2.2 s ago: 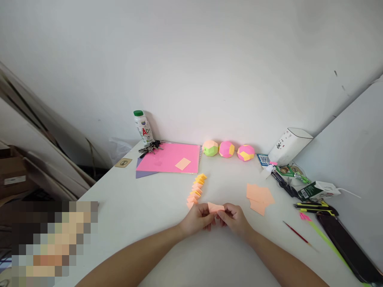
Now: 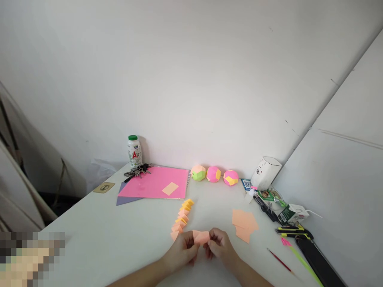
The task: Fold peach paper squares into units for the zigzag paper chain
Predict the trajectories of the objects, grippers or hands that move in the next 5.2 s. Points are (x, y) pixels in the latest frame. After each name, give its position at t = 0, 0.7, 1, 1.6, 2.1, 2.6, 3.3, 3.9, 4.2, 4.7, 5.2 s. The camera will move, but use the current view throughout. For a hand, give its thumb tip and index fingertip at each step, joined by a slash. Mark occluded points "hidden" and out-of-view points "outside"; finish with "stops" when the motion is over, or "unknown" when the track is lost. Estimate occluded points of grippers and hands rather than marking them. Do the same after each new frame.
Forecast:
left hand: (202, 245)/(199, 247) (201, 242)/(196, 245) (201, 236)/(193, 243) (199, 232)/(192, 241) (199, 233)/(190, 236) (197, 230)/(197, 232) (201, 240)/(198, 246) (199, 243)/(206, 232) (199, 244)/(206, 233) (201, 241)/(206, 236) (199, 242)/(203, 231)
right hand: (207, 242)/(208, 243) (207, 241)/(208, 243) (207, 240)/(210, 242) (207, 237)/(210, 241) (206, 237)/(210, 242) (209, 239)/(206, 232) (203, 239)/(210, 246) (203, 239)/(209, 248) (204, 240)/(206, 247) (204, 239)/(206, 247) (204, 240)/(208, 249)

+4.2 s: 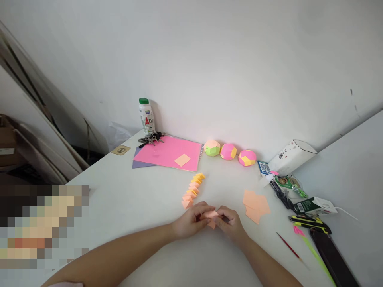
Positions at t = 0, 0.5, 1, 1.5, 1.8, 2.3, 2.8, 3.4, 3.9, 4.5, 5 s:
left hand: (210, 219)/(217, 210) (211, 217)/(217, 213) (210, 217)/(214, 208) (211, 217)/(218, 217) (211, 218)/(218, 217) (211, 219)/(217, 218) (213, 218)/(214, 215) (213, 215)/(214, 214) (212, 215)/(210, 214) (213, 214)/(208, 218) (210, 214)/(205, 216)
right hand: (215, 216)/(216, 222) (215, 216)/(216, 222) (215, 216)/(218, 224) (215, 215)/(219, 217) (216, 215)/(216, 216) (216, 215)/(216, 217) (217, 214)/(217, 219) (216, 216)/(213, 210) (215, 217)/(210, 214) stops

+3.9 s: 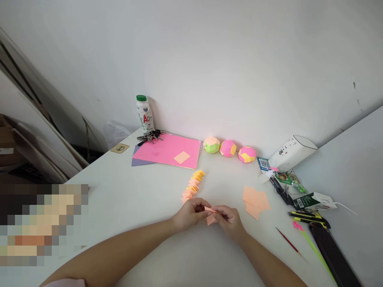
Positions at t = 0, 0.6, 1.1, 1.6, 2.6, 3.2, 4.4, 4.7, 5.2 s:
left hand: (212, 211)/(210, 210) (213, 210)/(208, 214) (210, 210)/(205, 213) (210, 210)/(206, 210) (211, 216)/(207, 218) (208, 207)/(202, 209) (209, 205)/(204, 206) (210, 214)/(215, 206) (210, 212)/(213, 203)
right hand: (214, 213)/(210, 210) (215, 213)/(210, 212) (215, 213)/(210, 212) (214, 213)/(211, 213) (214, 216)/(213, 219) (219, 209)/(220, 210) (214, 213)/(214, 202) (213, 213)/(214, 210) (215, 211)/(218, 214)

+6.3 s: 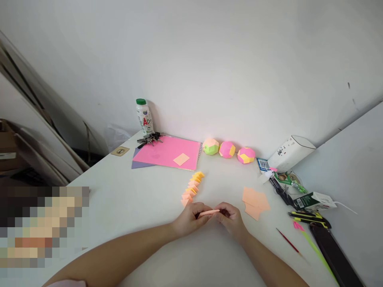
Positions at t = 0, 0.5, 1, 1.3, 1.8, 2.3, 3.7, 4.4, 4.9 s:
peach paper square: (209, 212) (209, 213) (209, 214) (209, 214) (209, 213) (209, 213) (209, 218) (209, 219) (208, 222)
left hand: (212, 214)/(215, 217) (213, 215)/(215, 220) (211, 215)/(217, 217) (211, 216)/(216, 218) (212, 215)/(213, 222) (212, 215)/(212, 223) (211, 214)/(206, 221) stops
right hand: (214, 214)/(215, 213) (215, 213)/(214, 215) (215, 215)/(216, 214) (216, 215)/(218, 216) (217, 212)/(218, 215) (218, 212)/(215, 212) (214, 213)/(213, 216) (214, 214)/(213, 217) (214, 216)/(214, 221)

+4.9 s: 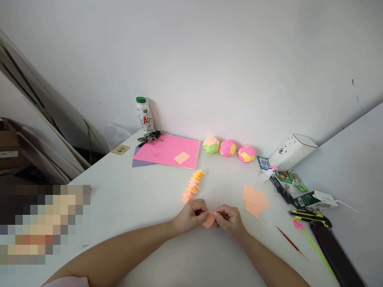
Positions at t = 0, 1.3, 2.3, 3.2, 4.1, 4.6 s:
left hand: (208, 214)/(205, 220) (207, 219)/(205, 223) (206, 208)/(202, 212) (208, 203)/(214, 205) (211, 211)/(213, 205) (211, 214)/(214, 208)
right hand: (214, 214)/(215, 219) (215, 217)/(216, 221) (220, 208)/(222, 214) (217, 209)/(214, 209) (217, 211)/(214, 209) (215, 212)/(213, 210)

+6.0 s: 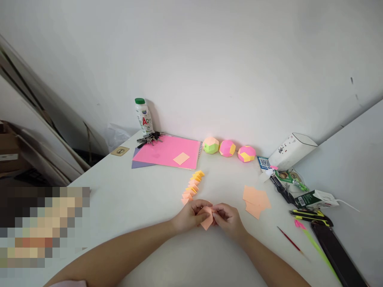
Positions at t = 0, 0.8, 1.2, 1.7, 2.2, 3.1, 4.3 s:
left hand: (211, 214)/(212, 208) (211, 211)/(211, 206) (210, 211)/(207, 214) (211, 212)/(210, 214) (210, 212)/(207, 216) (211, 213)/(209, 216) (211, 214)/(203, 218)
right hand: (214, 213)/(211, 212) (214, 213)/(209, 213) (214, 213)/(209, 212) (213, 213)/(207, 215) (212, 213)/(207, 218) (214, 213)/(210, 217) (213, 217)/(218, 223)

